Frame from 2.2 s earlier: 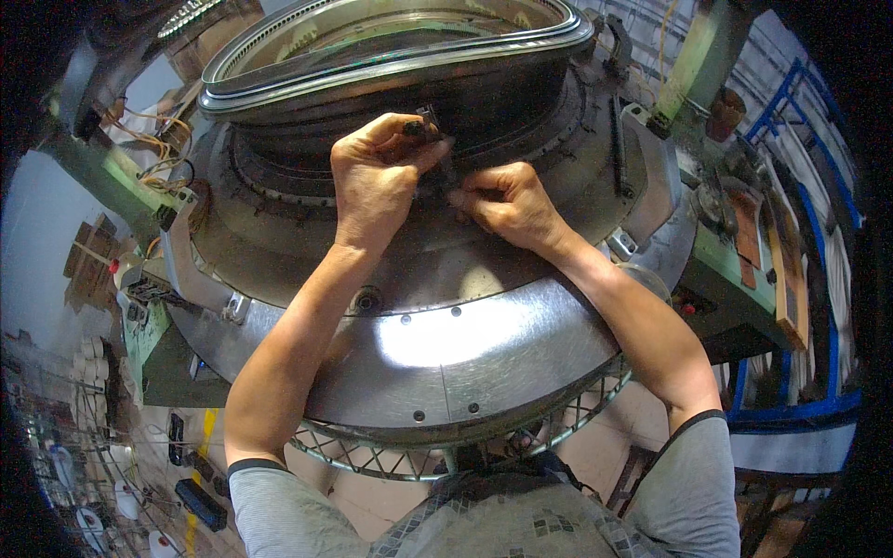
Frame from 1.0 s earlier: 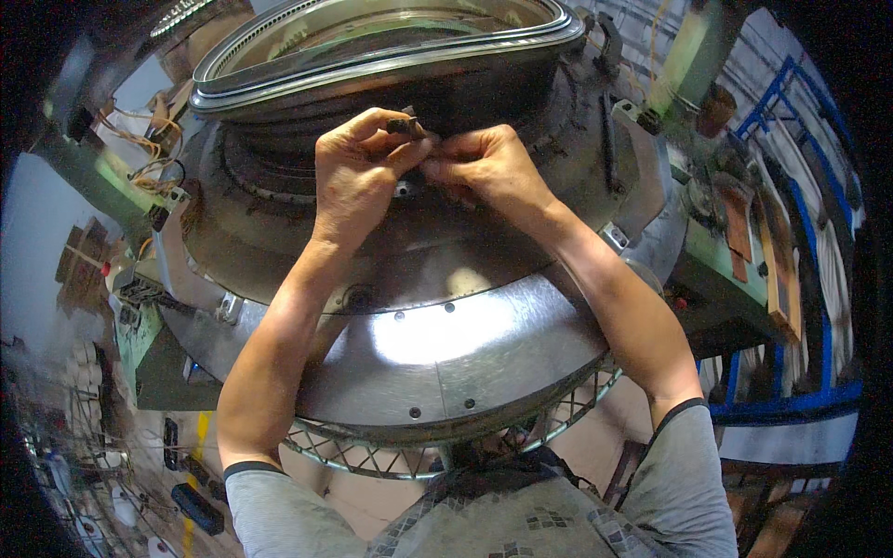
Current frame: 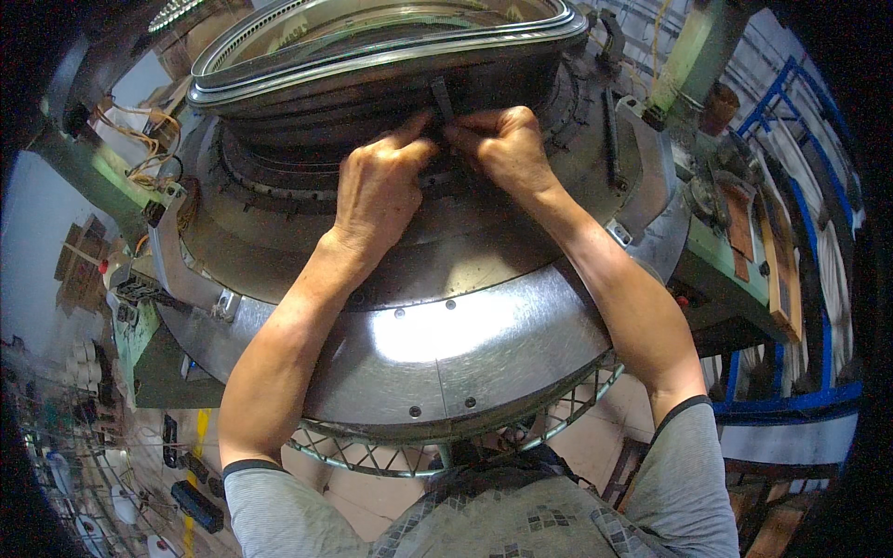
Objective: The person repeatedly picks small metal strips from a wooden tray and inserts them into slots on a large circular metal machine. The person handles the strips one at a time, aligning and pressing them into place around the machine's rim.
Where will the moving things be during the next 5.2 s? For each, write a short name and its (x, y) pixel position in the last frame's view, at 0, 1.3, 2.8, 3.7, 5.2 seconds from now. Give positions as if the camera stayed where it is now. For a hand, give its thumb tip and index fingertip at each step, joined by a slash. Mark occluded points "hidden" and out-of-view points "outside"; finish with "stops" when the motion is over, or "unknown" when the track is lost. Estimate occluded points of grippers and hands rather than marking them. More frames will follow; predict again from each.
bunch of thin metal strips: (444, 102) (444, 101) (447, 100) (449, 100) (450, 127)
left hand: (408, 162)/(428, 150) (406, 161)/(424, 153) (415, 164)/(427, 161) (416, 163)/(431, 155) (382, 164)/(423, 139)
right hand: (449, 131)/(443, 125) (451, 132)/(446, 125) (455, 126)/(454, 119) (463, 128)/(457, 120) (459, 174)/(463, 164)

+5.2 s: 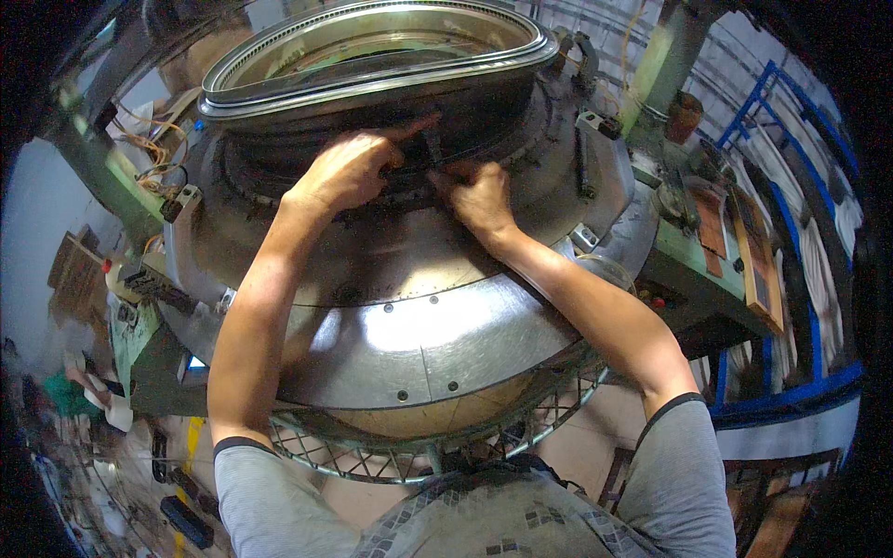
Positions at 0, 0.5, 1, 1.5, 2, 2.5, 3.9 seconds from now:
small black nozzle tool on a clear hose: hidden hidden hidden hidden (396, 124) (425, 131) hidden
bunch of thin metal strips: (434, 146) hidden hidden hidden hidden hidden (450, 130)
left hand: (374, 179)/(410, 157) (372, 152)/(380, 147) (368, 160)/(372, 154) (359, 152)/(421, 99) (425, 140)/(420, 134) (445, 152)/(437, 139) (437, 179)/(443, 154)
right hand: (442, 189)/(446, 180) (420, 146)/(432, 146) (422, 139)/(453, 136) (426, 130)/(416, 130) (427, 172)/(424, 172) (449, 175)/(444, 166) (463, 163)/(459, 162)

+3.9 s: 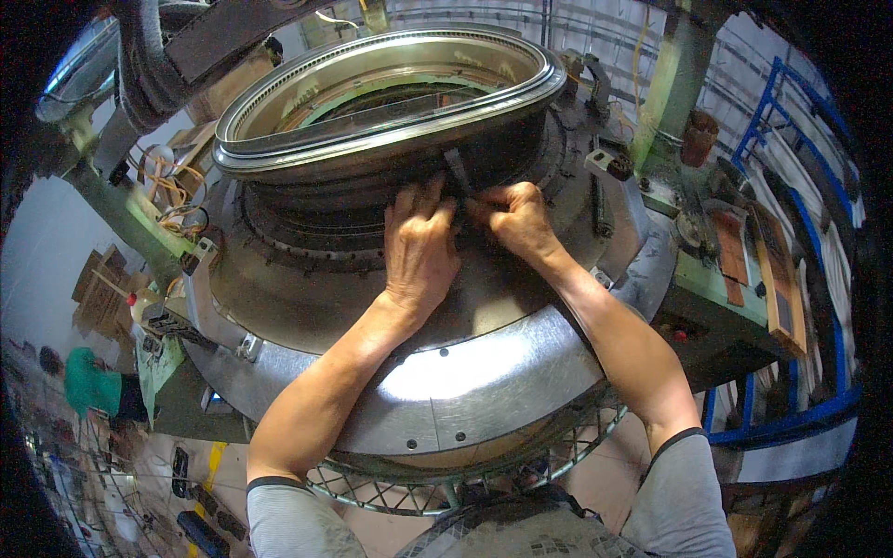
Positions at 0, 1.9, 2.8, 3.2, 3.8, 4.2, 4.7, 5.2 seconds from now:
left hand: (447, 227)/(451, 202) (447, 233)/(456, 200) (447, 236)/(457, 196) (446, 235)/(458, 193) (442, 244)/(455, 206) stops

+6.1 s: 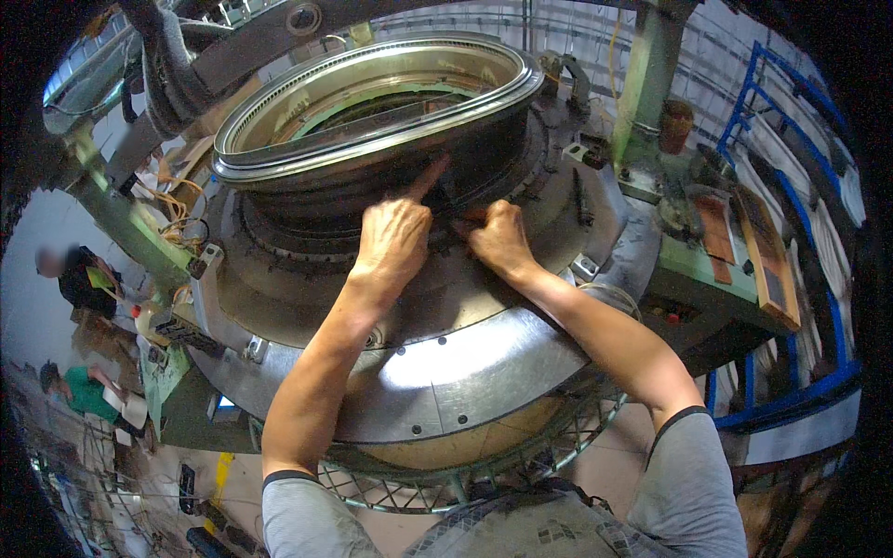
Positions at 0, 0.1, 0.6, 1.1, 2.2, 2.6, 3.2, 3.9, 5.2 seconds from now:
left hand: (407, 223)/(434, 162) (408, 225)/(424, 188) (432, 221)/(431, 213) (429, 200)/(427, 197) (408, 220)/(405, 215) (405, 215)/(415, 204) (400, 220)/(428, 172) (336, 228)/(376, 193) (708, 331)/(716, 311)
right hand: (459, 227)/(468, 224) (462, 223)/(468, 221) (490, 214)/(485, 208) (473, 185)/(478, 181) (431, 200)/(447, 199) (438, 185)/(454, 187) (450, 166)/(440, 165) (558, 310)/(548, 301) (744, 230)/(746, 226)

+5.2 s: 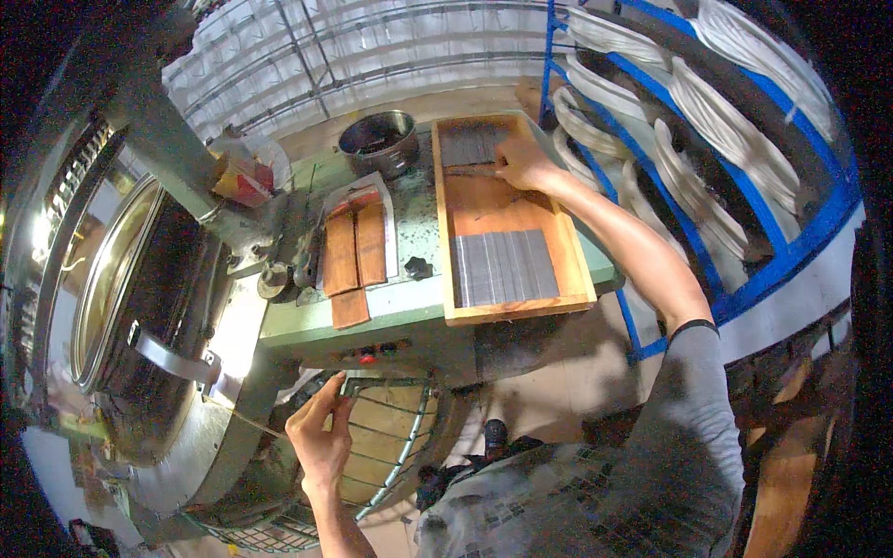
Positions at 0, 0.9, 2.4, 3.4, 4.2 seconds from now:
small black nozzle tool on a clear hose: hidden (240, 461) (245, 518) (247, 520) (223, 511)
bunch of thin metal strips: (472, 170) hidden (253, 529) (253, 528) (221, 514)
left hand: (346, 398)/(339, 374) (254, 467)/(242, 451) (252, 525)/(252, 514) (257, 531)/(256, 519) (234, 520)/(225, 503)
right hand: (498, 172)/(501, 164) (278, 471)/(270, 468) (236, 514)/(241, 508) (237, 512)/(244, 509) (204, 508)/(204, 502)

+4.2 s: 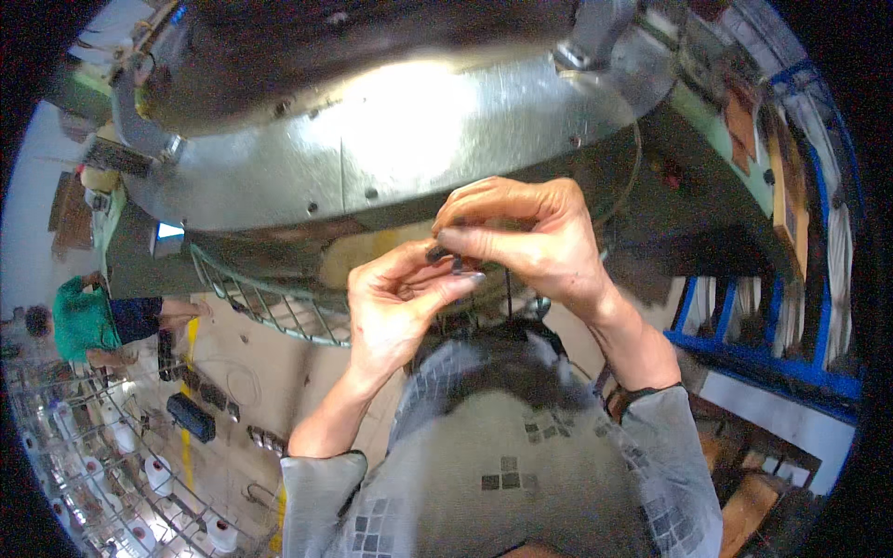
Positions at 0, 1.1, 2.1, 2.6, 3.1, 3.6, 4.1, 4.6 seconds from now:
bunch of thin metal strips: (458, 259) outside outside stops
left hand: (464, 279)/(458, 239) outside outside outside outside stops
right hand: (451, 234)/(445, 221) (417, 1)/(419, 11) outside stops

